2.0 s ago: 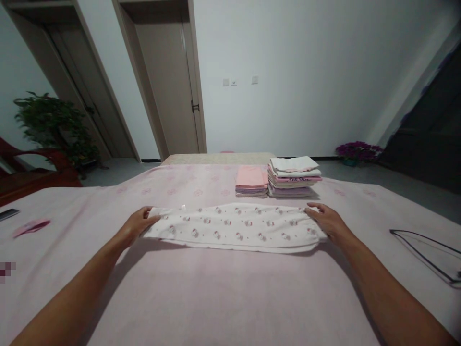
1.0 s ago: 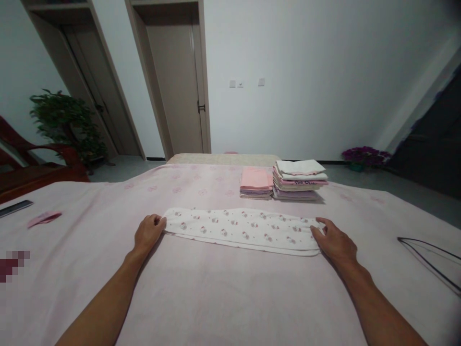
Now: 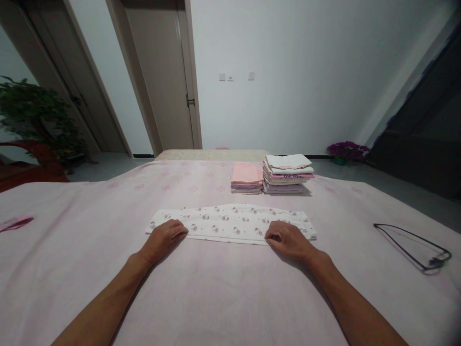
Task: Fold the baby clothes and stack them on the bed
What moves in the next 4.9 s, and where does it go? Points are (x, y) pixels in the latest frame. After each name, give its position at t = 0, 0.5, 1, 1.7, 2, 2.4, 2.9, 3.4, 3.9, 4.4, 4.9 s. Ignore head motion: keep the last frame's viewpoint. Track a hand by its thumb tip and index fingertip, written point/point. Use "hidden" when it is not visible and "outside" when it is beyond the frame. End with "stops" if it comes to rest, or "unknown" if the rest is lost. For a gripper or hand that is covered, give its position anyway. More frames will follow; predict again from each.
left hand: (186, 232)/(187, 235) (184, 232)/(184, 235) (180, 237)/(182, 238) (191, 237)/(197, 226) (185, 225)/(189, 216) (181, 227)/(179, 212) (221, 210)/(222, 207) (241, 209)/(241, 208) (249, 214)/(245, 216) (253, 212)/(250, 213) (246, 206)/(252, 204)
right hand: (272, 238)/(269, 242) (276, 238)/(272, 241) (277, 242)/(273, 243) (268, 237)/(264, 239) (269, 227)/(264, 218) (281, 225)/(283, 213) (288, 221)/(292, 212) stops

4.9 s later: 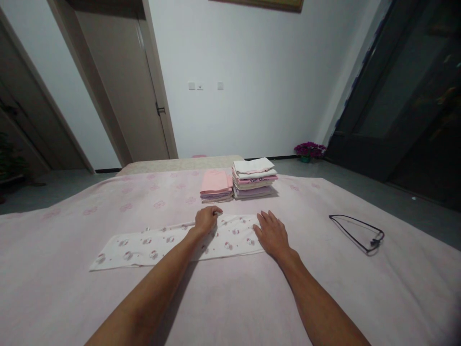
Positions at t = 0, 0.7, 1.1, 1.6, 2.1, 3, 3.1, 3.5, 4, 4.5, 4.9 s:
white patterned baby pants: (205, 241) (207, 247) (194, 239) stops
left hand: (215, 215)/(221, 212) (220, 227)/(219, 214) (232, 243)/(234, 242) (242, 250)/(242, 251) (246, 253)/(246, 255) (243, 263)/(247, 260) (236, 258)/(241, 257) (136, 234)/(142, 227) (114, 243)/(113, 245) (102, 240)/(105, 245) (110, 240)/(111, 241)
right hand: (256, 226)/(258, 215) (259, 224)/(260, 215) (275, 216)/(275, 218) (270, 220)/(272, 216) (270, 221)/(273, 215) (241, 232)/(244, 218) stops

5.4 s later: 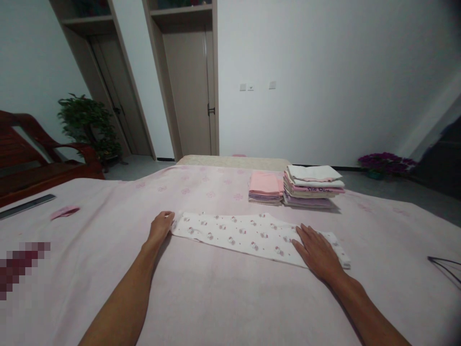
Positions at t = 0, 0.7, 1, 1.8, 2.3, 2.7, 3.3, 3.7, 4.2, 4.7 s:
left hand: (173, 213)/(174, 215) (180, 210)/(182, 213) (178, 218)/(174, 221) (177, 213)/(174, 214) (200, 226)/(197, 225) (179, 215)/(181, 219) (176, 218)/(175, 219) (193, 221)/(195, 213) (197, 226)/(195, 213) (220, 236)/(221, 220)
right hand: (296, 242)/(297, 230) (296, 242)/(297, 230) (295, 242)/(297, 230) (296, 242)/(297, 230) (296, 242)/(297, 230) (296, 242)/(297, 230) (296, 241)/(297, 230) (296, 242)/(297, 230) (306, 242)/(310, 229) (282, 241)/(282, 227)

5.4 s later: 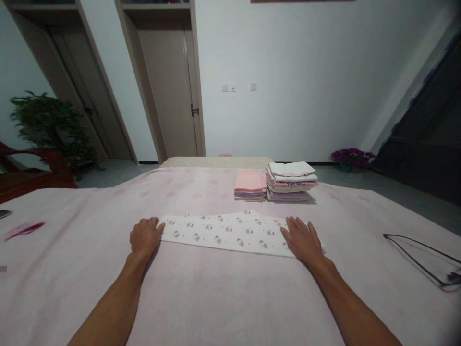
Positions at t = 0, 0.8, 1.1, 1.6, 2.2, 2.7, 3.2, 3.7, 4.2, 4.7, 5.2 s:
white patterned baby pants: (235, 233) (235, 233) (246, 233) (248, 231) (254, 242) (263, 232) (268, 235) (269, 235) (270, 236) (270, 236) (233, 232)
left hand: (162, 223)/(157, 220) (170, 217)/(166, 220) (216, 221)/(214, 219) (228, 243)/(229, 243) (229, 243)/(235, 231) (222, 242)/(232, 228) (233, 245)/(246, 240) (236, 248)/(247, 241) (238, 243)/(242, 240) (238, 223)/(234, 226) (202, 217)/(199, 218)
right hand: (285, 230)/(287, 220) (286, 229)/(284, 220) (270, 233)/(264, 228) (258, 243)/(250, 240) (237, 224)/(238, 225) (285, 216)/(279, 212) (304, 233)/(297, 227) (306, 236)/(302, 226) (304, 238)/(314, 225) (302, 237)/(309, 235) (266, 229)/(269, 219)

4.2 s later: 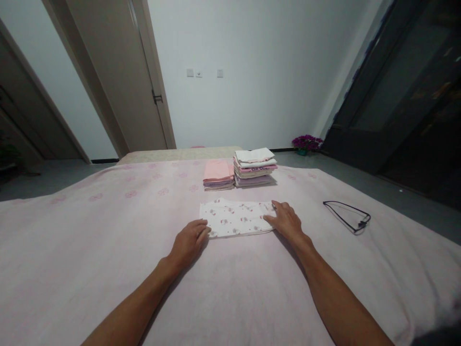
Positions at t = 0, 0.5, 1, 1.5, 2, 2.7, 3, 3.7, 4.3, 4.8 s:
white patterned baby pants: (236, 219) (237, 219) (202, 221) (203, 222) (205, 221) (205, 222) (205, 221) (200, 223) (193, 221) (207, 220)
left hand: (206, 231)/(210, 227) (207, 212)/(203, 216) (168, 212)/(165, 214) (183, 223)/(184, 214) (185, 226)/(184, 215) (184, 227)/(185, 215) (187, 232)/(187, 216) (181, 232)/(181, 217) (161, 222)/(158, 218) (183, 208)/(185, 204)
right hand: (266, 215)/(273, 203) (264, 214)/(270, 211) (233, 213)/(236, 203) (229, 215)/(226, 211) (226, 212)/(230, 210) (226, 212)/(228, 207) (224, 213)/(225, 204) (215, 223)/(218, 208) (187, 232)/(192, 214) (195, 218)/(192, 214)

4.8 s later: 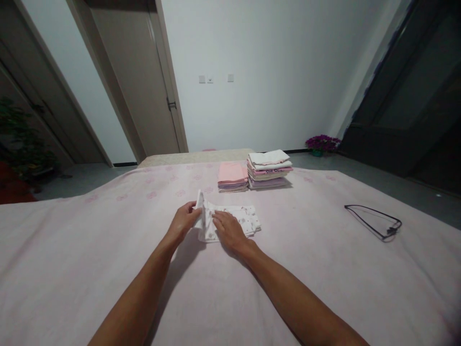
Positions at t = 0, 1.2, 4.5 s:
white patterned baby pants: (225, 221) (233, 217) (231, 168)
left hand: (203, 209)/(204, 205) (234, 228)/(234, 215) (204, 210)/(202, 203)
right hand: (214, 219)/(210, 215) (245, 218)/(244, 205) (243, 167)/(245, 161)

